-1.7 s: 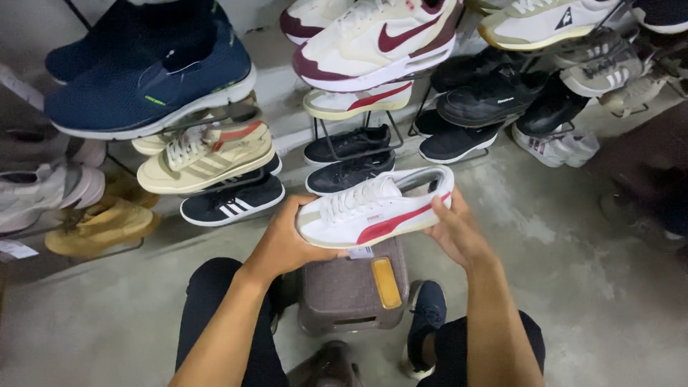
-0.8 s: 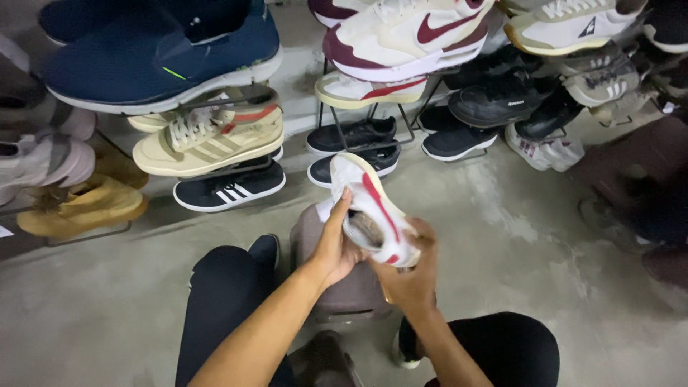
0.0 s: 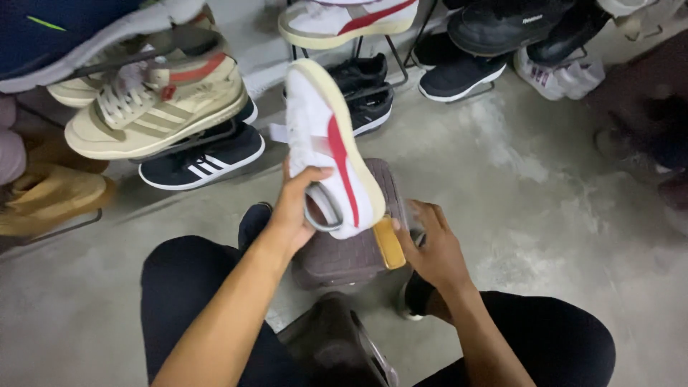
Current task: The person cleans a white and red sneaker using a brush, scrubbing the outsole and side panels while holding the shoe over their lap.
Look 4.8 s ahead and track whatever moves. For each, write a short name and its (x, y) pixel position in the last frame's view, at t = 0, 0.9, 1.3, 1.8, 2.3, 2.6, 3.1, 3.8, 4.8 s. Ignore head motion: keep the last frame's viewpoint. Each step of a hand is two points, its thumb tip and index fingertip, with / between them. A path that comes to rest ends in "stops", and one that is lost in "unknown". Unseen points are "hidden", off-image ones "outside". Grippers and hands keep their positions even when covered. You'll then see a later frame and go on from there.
white sneaker with red stripe: (331, 151) (317, 167) (324, 166) (340, 164) (345, 159) (345, 156) (344, 154) (349, 155) (361, 158)
wooden shoe brush: (389, 243) (390, 195) (395, 198) (396, 205) (405, 196) (389, 201) (416, 186) (422, 185) (417, 194)
left hand: (339, 167)/(316, 145) (321, 161)/(303, 168) (321, 158)/(324, 166) (335, 150)/(342, 159) (337, 147)/(344, 154) (336, 142)/(343, 147) (337, 145)/(340, 155) (336, 148)/(344, 156) (339, 147)/(353, 151)
right hand: (392, 227)/(407, 200) (377, 197)/(409, 171) (390, 198)/(402, 175) (404, 188)/(411, 175) (394, 196)/(418, 164) (373, 203)/(398, 172) (406, 183)/(431, 158) (410, 182)/(438, 158) (399, 200)/(437, 173)

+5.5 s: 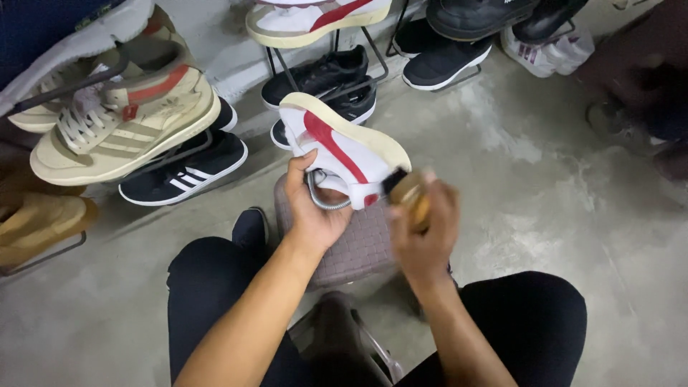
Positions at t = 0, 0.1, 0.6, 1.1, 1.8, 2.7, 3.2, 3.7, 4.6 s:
white sneaker with red stripe: (342, 153) (342, 152) (341, 157) (339, 157) (337, 160) (334, 155) (339, 151) (336, 149) (333, 172)
wooden shoe brush: (409, 199) (425, 190) (393, 215) (423, 203) (413, 204) (425, 202) (391, 232) (388, 237) (404, 239)
left hand: (317, 149)/(329, 142) (318, 150)/(331, 141) (319, 157)/(334, 146) (318, 157)/(330, 148) (310, 162)/(325, 155) (324, 162)/(334, 152) (332, 165)/(346, 158) (327, 164)/(338, 156) (308, 192)/(329, 178)
right hand: (392, 207)/(430, 174) (407, 196)/(448, 165) (375, 227)/(409, 187) (408, 212)/(440, 177) (404, 208)/(431, 177) (410, 204)/(441, 172) (374, 243)/(396, 207) (369, 245)/(389, 214) (390, 249)/(410, 217)

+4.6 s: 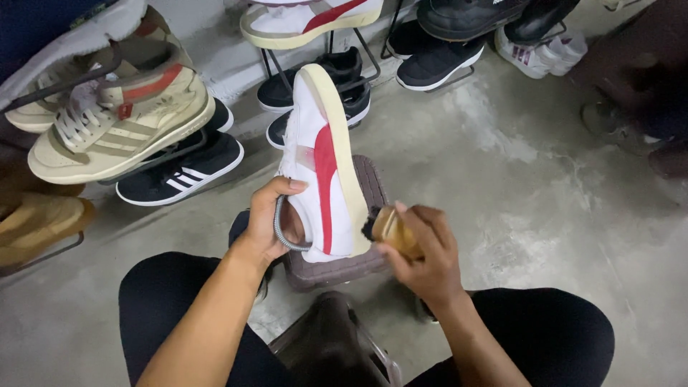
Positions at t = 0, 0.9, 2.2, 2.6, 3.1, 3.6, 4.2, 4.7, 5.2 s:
white sneaker with red stripe: (324, 167) (327, 167) (313, 165) (319, 162) (331, 160) (325, 153) (317, 145) stops
wooden shoe brush: (393, 231) (387, 239) (398, 218) (409, 202) (397, 206) (392, 208) (400, 199) (381, 217) (395, 201)
left hand: (299, 186)/(321, 173) (308, 186)/(327, 172) (297, 172)/(310, 157) (292, 166)/(307, 153) (306, 164)/(318, 152) (310, 160)/(319, 147) (329, 169)/(304, 150) (325, 162)/(301, 141) (325, 163)/(296, 147)
right hand: (380, 241)/(398, 209) (376, 251)/(391, 211) (383, 223)/(408, 189) (396, 206)/(426, 177) (380, 211)/(408, 180) (373, 215)/(401, 186) (380, 202)/(407, 176) (361, 224)/(386, 184) (379, 209)/(398, 174)

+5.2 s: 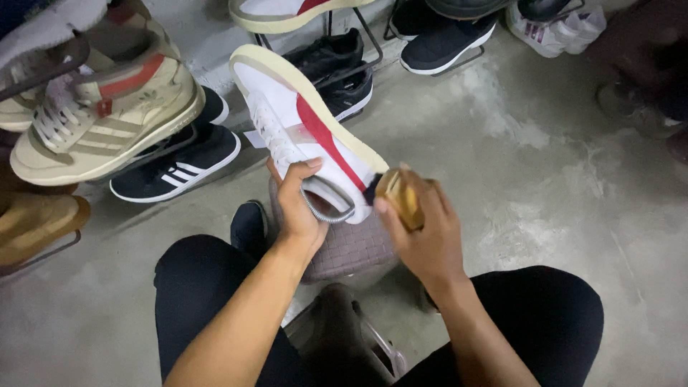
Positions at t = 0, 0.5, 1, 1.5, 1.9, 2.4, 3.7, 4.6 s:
white sneaker with red stripe: (307, 134) (305, 134) (310, 136) (312, 134) (311, 137) (306, 138) (299, 188) (287, 231)
wooden shoe brush: (398, 197) (394, 197) (387, 217) (385, 216) (383, 222) (388, 206) (375, 229) (413, 234)
left hand: (321, 158)/(290, 139) (318, 156)/(289, 137) (316, 160)/(292, 141) (320, 159)/(294, 137) (321, 156)/(297, 135) (312, 158)/(291, 138) (306, 200)/(303, 180) (306, 282)/(247, 200)
right hand: (381, 205)/(402, 168) (380, 201)/(401, 165) (367, 228)/(390, 187) (364, 226)/(384, 185) (360, 233)/(381, 188) (368, 216)/(387, 173) (354, 234)/(370, 202) (391, 237)/(417, 200)

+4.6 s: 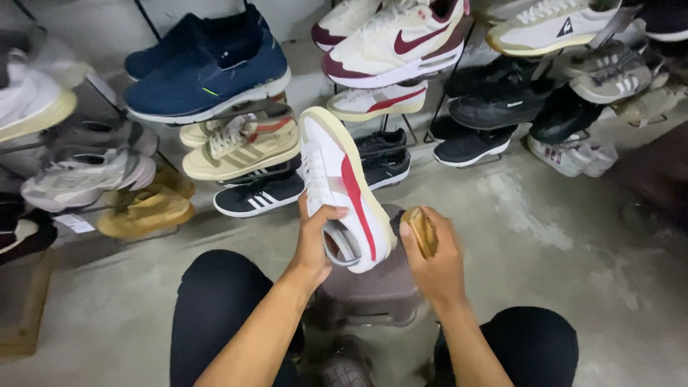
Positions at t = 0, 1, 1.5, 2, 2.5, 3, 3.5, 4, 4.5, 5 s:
white sneaker with red stripe: (344, 191) (370, 170) (373, 175) (369, 175) (369, 178) (375, 174) (382, 177) (380, 175) (376, 175) (373, 178)
wooden shoe brush: (418, 231) (429, 232) (432, 227) (437, 221) (423, 235) (431, 228) (433, 219) (423, 223) (419, 227) (423, 223)
left hand: (351, 207)/(324, 180) (377, 182)/(363, 169) (369, 181)/(371, 173) (362, 182)/(369, 176) (364, 186)/(372, 180) (374, 187)/(376, 175) (387, 201)/(372, 174) (388, 195)/(371, 170) (387, 196)/(364, 171) (384, 196)/(360, 172)
right hand: (403, 229)/(423, 210) (418, 234)/(436, 211) (417, 229)/(440, 206) (424, 220)/(447, 202) (407, 244)/(432, 215) (420, 231)/(437, 206) (422, 220)/(438, 200) (410, 224)/(425, 201) (402, 229)/(420, 203) (410, 224)/(425, 202)

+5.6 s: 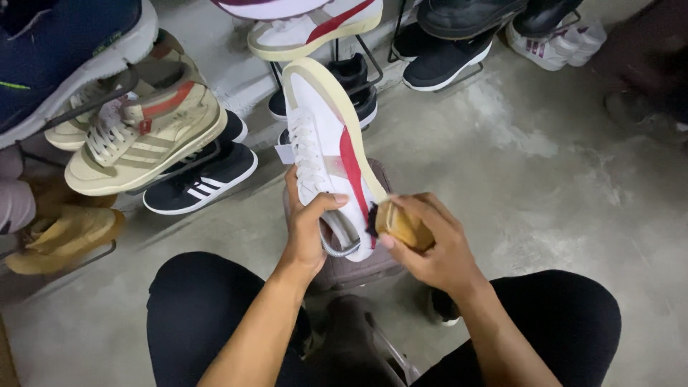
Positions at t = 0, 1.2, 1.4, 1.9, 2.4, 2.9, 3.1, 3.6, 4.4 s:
white sneaker with red stripe: (330, 161) (349, 175) (349, 176) (349, 187) (352, 188) (357, 194) (360, 194) (363, 196) (359, 191)
wooden shoe brush: (401, 225) (392, 237) (399, 221) (375, 247) (369, 249) (386, 222) (386, 225) (384, 225) (389, 213)
left hand: (351, 192)/(313, 149) (353, 197)/(337, 161) (352, 191)/(343, 173) (360, 197)/(343, 176) (355, 192)/(338, 175) (362, 188)/(348, 178) (367, 186)/(352, 175) (366, 189)/(351, 175) (362, 192)/(343, 171)
right hand: (383, 236)/(392, 198) (389, 255)/(391, 214) (392, 236)/(398, 196) (369, 266)/(369, 226) (362, 272)/(363, 230) (374, 232)/(386, 195) (371, 238)/(385, 197) (371, 240)/(386, 198) (377, 223)/(390, 185)

